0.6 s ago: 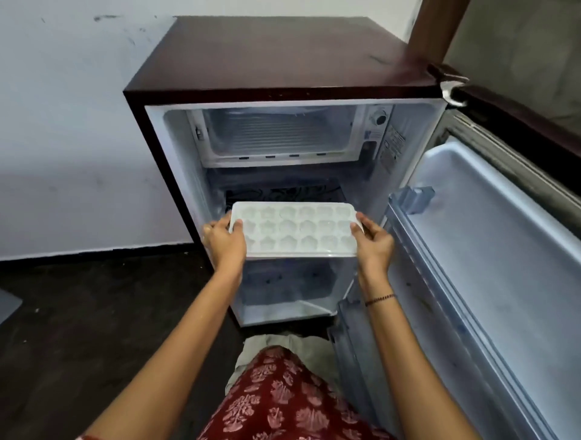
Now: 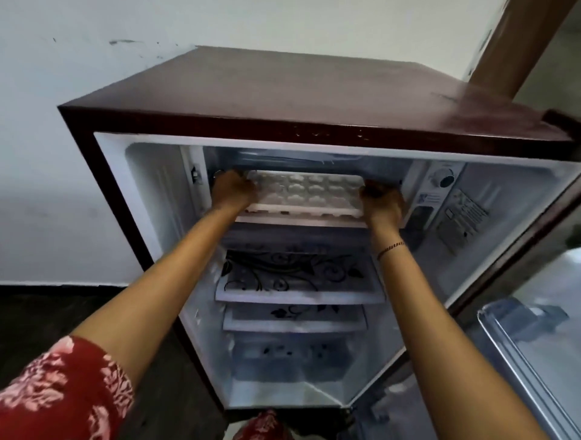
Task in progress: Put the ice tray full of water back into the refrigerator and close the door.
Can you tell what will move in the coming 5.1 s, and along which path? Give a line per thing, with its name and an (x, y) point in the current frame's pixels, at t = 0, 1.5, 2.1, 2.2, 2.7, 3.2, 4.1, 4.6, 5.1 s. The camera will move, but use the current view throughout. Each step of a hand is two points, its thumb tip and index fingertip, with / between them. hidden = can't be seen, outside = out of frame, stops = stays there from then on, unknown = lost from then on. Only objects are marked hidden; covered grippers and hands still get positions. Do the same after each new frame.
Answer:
white ice cube tray: (305, 193) (301, 177) stops
maroon refrigerator door: (522, 363) (522, 363) (522, 363) (522, 363) (522, 363) (480, 400) (382, 395) (363, 368) (346, 312)
left hand: (250, 178)/(249, 182) (278, 235)/(250, 209) outside/(205, 421) unknown
right hand: (367, 187)/(368, 186) (312, 229)/(319, 207) outside/(407, 423) unknown

